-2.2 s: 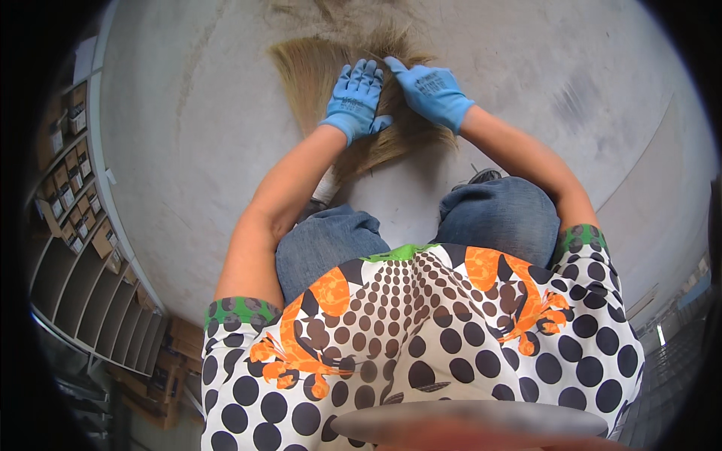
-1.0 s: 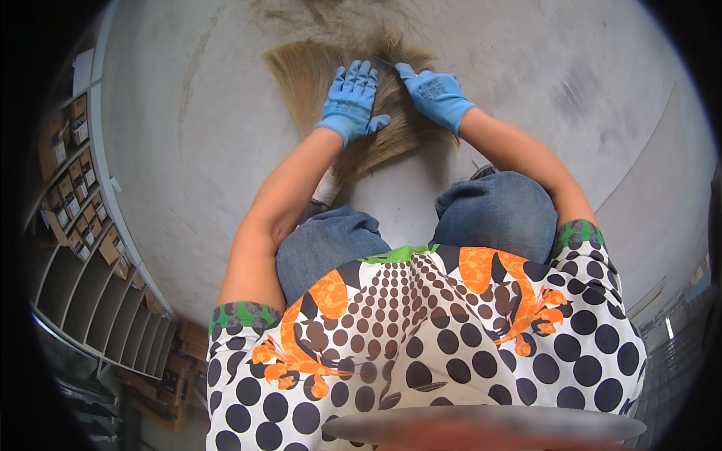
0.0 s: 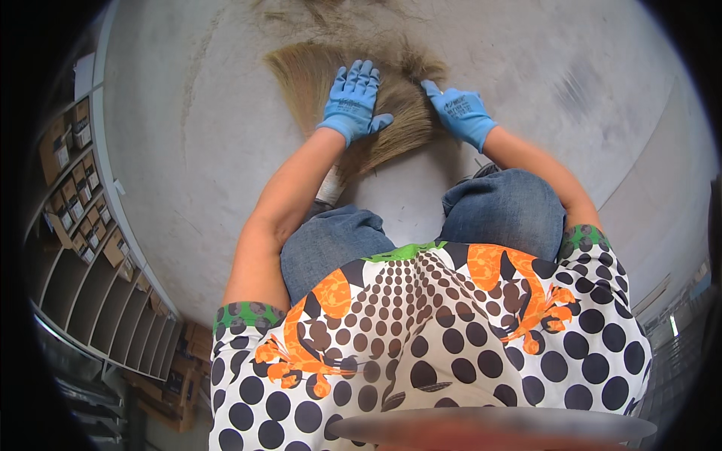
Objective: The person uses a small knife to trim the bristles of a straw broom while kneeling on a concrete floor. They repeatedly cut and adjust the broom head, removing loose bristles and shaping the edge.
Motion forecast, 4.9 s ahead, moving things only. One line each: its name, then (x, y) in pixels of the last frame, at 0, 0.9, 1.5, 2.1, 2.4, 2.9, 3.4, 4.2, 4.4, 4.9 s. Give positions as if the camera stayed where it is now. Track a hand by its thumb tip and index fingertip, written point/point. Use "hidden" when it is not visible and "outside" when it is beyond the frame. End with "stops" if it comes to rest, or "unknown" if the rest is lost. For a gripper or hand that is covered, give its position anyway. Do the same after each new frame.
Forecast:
small utility knife: (426, 89) (413, 85) (401, 76) (423, 27) (416, 35) (395, 80) (388, 69) (416, 87) (420, 90) (385, 71)
right hand: (443, 100)/(429, 80) (429, 95)/(416, 76) (416, 84)/(403, 66) (432, 44)/(421, 19) (421, 53)/(415, 22) (411, 95)/(395, 69) (404, 79)/(393, 59) (429, 101)/(418, 80) (436, 106)/(421, 82) (400, 80)/(392, 65)

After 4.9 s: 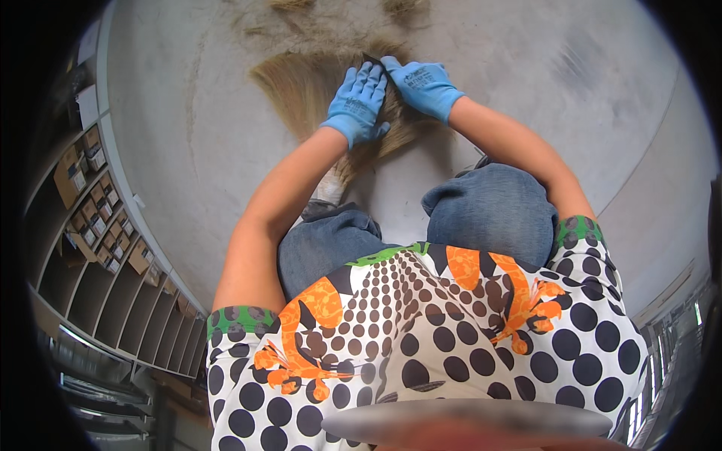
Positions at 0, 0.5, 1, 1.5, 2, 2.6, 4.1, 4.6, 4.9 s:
small utility knife: (385, 69) (420, 81) (387, 64) (399, 69) (386, 62) (412, 76) (401, 69) (387, 58) (403, 66)
right hand: (400, 76)/(390, 61) (435, 101)/(418, 75) (405, 74)/(392, 55) (420, 86)/(402, 61) (407, 80)/(390, 57) (432, 93)/(414, 69) (421, 81)/(404, 60) (408, 69)/(389, 48) (425, 81)/(406, 57)

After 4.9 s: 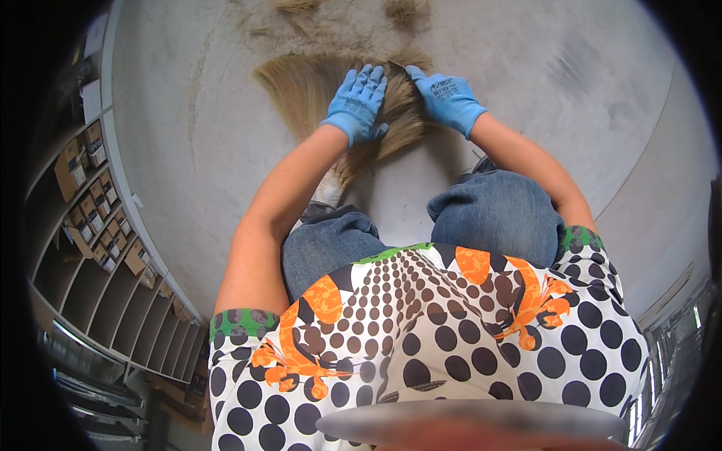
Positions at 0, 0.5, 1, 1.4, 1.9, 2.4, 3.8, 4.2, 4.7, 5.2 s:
small utility knife: (411, 77) (420, 59) (395, 75) (398, 74) (431, 92) (395, 73) (412, 70) (400, 75) (400, 76) (426, 96)
right hand: (431, 92)/(413, 67) (430, 90)/(419, 54) (417, 92)/(399, 67) (417, 88)/(404, 67) (448, 106)/(433, 81) (415, 83)/(397, 64) (434, 83)/(415, 58) (418, 93)/(399, 67) (422, 91)/(403, 67) (442, 113)/(429, 89)

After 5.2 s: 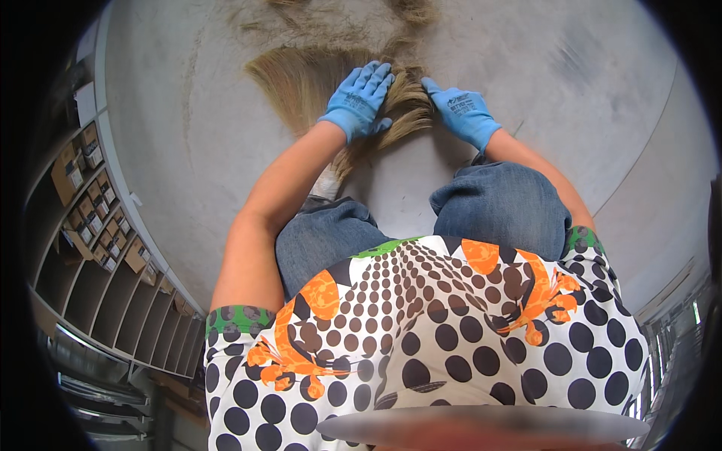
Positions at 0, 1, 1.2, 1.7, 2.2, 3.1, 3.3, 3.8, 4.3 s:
small utility knife: (425, 87) (421, 80) (401, 65) (420, 76) (404, 68) (415, 73) (420, 77) (411, 71) (401, 63)
right hand: (442, 103)/(428, 80) (440, 98)/(422, 72) (423, 84)/(406, 59) (438, 94)/(421, 68) (427, 81)/(408, 58) (437, 89)/(418, 64) (438, 95)/(421, 69) (430, 88)/(413, 63) (419, 80)/(402, 55)

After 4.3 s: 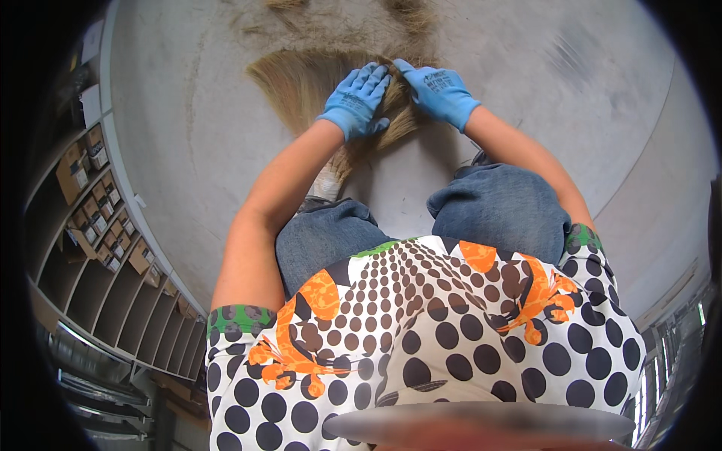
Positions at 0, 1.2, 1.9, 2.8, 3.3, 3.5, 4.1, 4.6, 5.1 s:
small utility knife: (399, 69) (415, 77) (413, 75) (408, 94) (378, 65) (378, 65) (402, 75) (386, 68) (405, 77)
right hand: (417, 86)/(401, 62) (431, 99)/(415, 72) (433, 95)/(416, 69) (420, 108)/(402, 79) (398, 74)/(378, 56) (399, 74)/(381, 57) (421, 89)/(403, 66) (405, 81)/(387, 59) (423, 90)/(405, 68)

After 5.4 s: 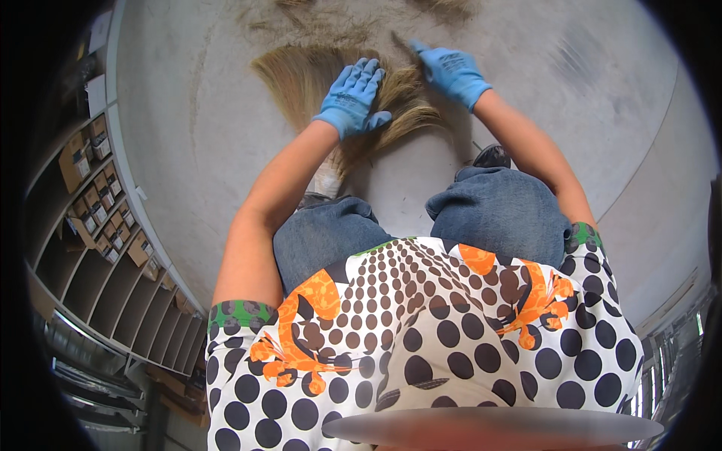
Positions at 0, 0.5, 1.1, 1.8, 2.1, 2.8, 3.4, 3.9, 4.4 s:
small utility knife: (413, 54) (425, 99) (459, 91) (408, 44) (392, 43) (421, 66) (421, 68) (403, 59) (423, 93)
straw broom: (332, 105) (335, 104) (363, 99) (341, 75) (331, 78) (334, 87) (334, 82) (336, 85) (334, 94)
left hand: (386, 111)/(377, 68) (392, 143)/(405, 104) (415, 132)/(434, 97) (393, 100)/(408, 55) (385, 101)/(396, 57) (388, 110)/(403, 66) (389, 107)/(402, 60) (393, 108)/(398, 61) (394, 116)/(400, 70)
right hand: (428, 66)/(412, 42) (436, 112)/(421, 83) (473, 111)/(459, 82) (424, 57)/(406, 34) (405, 54)/(390, 33) (439, 82)/(424, 58) (434, 90)/(422, 60) (418, 77)/(407, 52) (436, 112)/(426, 81)

